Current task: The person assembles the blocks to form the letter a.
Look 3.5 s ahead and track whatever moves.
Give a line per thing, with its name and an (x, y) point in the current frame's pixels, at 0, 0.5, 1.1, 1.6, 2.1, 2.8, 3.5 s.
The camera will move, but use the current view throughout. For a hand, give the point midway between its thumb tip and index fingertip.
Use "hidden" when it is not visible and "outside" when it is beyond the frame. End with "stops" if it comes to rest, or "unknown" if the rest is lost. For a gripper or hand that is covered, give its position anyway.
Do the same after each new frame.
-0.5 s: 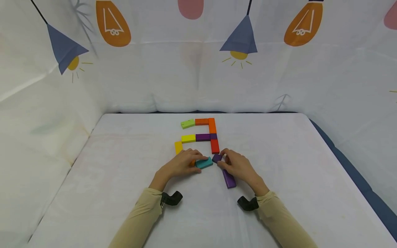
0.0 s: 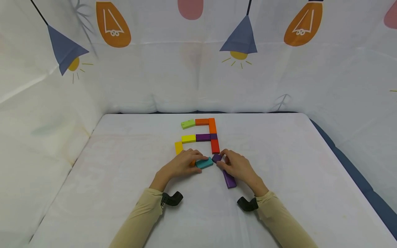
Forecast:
long purple rectangular block: (230, 179) (230, 179) (229, 178) (230, 179) (231, 177) (229, 166) (227, 163)
left hand: (206, 168) (195, 157) (178, 153) (177, 151) (177, 150) (178, 147) (183, 144)
right hand: (220, 163) (225, 168) (229, 176) (229, 177) (229, 176) (227, 167) (226, 164)

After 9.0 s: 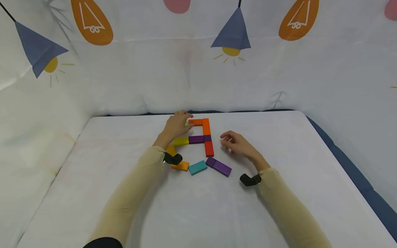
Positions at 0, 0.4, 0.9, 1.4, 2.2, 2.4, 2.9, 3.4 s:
left hand: (194, 122) (197, 122) (196, 123) (195, 121) (159, 129) (158, 129) (182, 137) (181, 139)
right hand: (222, 141) (211, 125) (209, 127) (211, 125) (222, 129) (217, 137) stops

